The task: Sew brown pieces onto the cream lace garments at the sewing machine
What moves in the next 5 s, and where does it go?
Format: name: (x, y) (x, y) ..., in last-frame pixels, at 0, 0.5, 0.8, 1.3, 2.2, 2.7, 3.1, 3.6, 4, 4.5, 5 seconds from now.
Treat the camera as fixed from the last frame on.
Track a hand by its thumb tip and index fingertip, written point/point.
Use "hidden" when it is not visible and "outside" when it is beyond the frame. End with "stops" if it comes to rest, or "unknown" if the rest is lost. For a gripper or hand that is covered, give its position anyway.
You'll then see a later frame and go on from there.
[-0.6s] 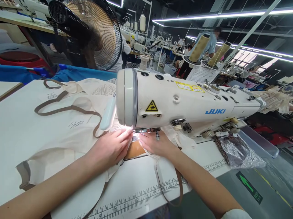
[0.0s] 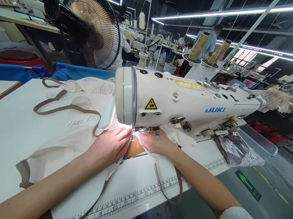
right hand: (143, 139)/(139, 137) (142, 139)/(139, 139) (143, 139)/(139, 138) (143, 138)/(140, 138) (142, 139)/(141, 138) (142, 139)/(141, 138) (143, 138)/(143, 139) (144, 137)/(144, 139) (143, 138)/(142, 138) (143, 137)/(144, 140) (142, 138)/(144, 139)

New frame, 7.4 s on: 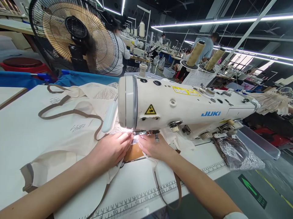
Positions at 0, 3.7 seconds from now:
cream lace bra with brown straps: (94, 136) (88, 124)
left hand: (125, 144)/(132, 139) (88, 154)/(99, 148)
right hand: (142, 142)/(142, 142) (142, 146)/(148, 147)

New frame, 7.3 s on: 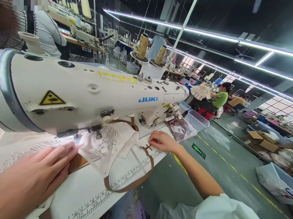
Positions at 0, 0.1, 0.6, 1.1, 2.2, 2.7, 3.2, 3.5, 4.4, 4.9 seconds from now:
cream lace bra with brown straps: hidden hidden hidden (85, 146) (40, 147) (43, 146) (38, 147) (39, 147) (38, 146) (36, 147)
small brown ribbon bow: (148, 147) (148, 147) (148, 147) (148, 146) (79, 145) (81, 144) (77, 143) (74, 143) (72, 145) (72, 145)
right hand: (150, 142)/(150, 145) (152, 144)/(151, 145) (153, 146)/(153, 148) (150, 145)/(150, 145) (84, 146)/(82, 147) (85, 143)/(87, 148) (88, 142)/(85, 145) (86, 143)/(84, 146) (80, 150)/(80, 147) (81, 149)/(82, 148)

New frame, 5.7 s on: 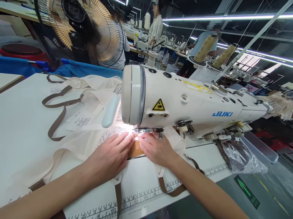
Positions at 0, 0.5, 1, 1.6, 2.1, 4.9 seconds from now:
left hand: (125, 153)/(135, 141) (126, 151)/(134, 140) (125, 145)/(133, 137) stops

